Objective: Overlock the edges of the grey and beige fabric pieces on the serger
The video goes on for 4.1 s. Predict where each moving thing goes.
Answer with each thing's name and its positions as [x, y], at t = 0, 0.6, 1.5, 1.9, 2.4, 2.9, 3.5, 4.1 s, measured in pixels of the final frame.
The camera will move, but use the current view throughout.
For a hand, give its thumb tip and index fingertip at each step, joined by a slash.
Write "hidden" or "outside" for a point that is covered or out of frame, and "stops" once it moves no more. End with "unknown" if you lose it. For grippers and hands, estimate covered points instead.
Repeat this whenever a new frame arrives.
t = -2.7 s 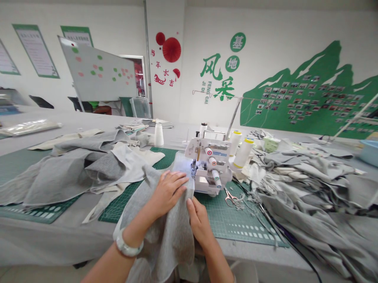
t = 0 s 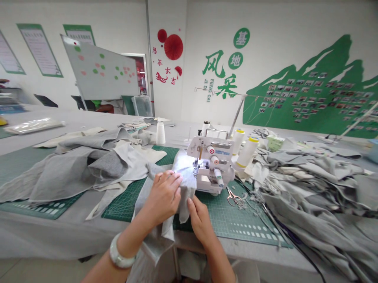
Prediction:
left hand: [178, 188]/[186, 180] [185, 188]/[192, 180] [186, 189]/[192, 181] [185, 189]/[192, 180] [179, 181]/[188, 176] [177, 177]/[189, 175] [183, 181]/[191, 178] [181, 180]/[188, 175]
right hand: [188, 200]/[180, 199] [189, 199]/[183, 207] [190, 199]/[185, 207] [189, 199]/[185, 208] [190, 198]/[186, 209] [189, 198]/[186, 210] [189, 200]/[186, 212] [182, 194]/[182, 181]

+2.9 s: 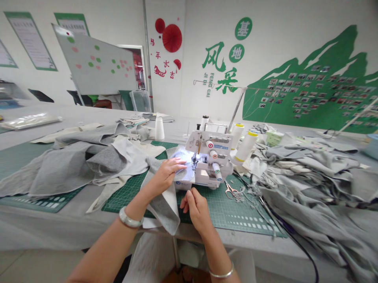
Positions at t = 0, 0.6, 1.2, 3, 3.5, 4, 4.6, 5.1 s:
left hand: [175, 171]/[187, 169] [181, 175]/[189, 172] [180, 174]/[187, 169] [200, 134]/[199, 138] unknown
right hand: [188, 191]/[185, 203] [188, 193]/[184, 204] [180, 187]/[180, 175] [187, 189]/[184, 174] [187, 191]/[184, 174] [188, 191]/[184, 175] [186, 189]/[185, 180] [193, 191]/[189, 186]

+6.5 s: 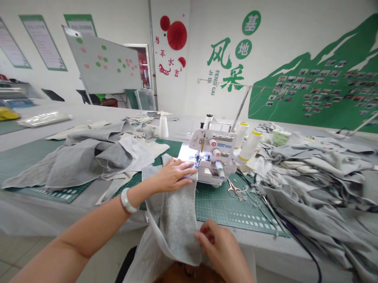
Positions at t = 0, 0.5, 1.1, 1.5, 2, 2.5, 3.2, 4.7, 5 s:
left hand: [191, 183]/[198, 173] [191, 183]/[197, 173] [189, 182]/[191, 172] [190, 184]/[192, 173] [191, 135]/[190, 140] [201, 127]/[198, 132] [198, 135]/[194, 139] [190, 168]/[196, 166] [191, 168]/[196, 166]
right hand: [197, 233]/[200, 240] [195, 183]/[196, 172] [195, 183]/[194, 172] [193, 186]/[191, 174] [193, 186]/[191, 175] [193, 186]/[193, 174] [192, 187]/[193, 174] [193, 188]/[192, 177] [192, 189]/[192, 178]

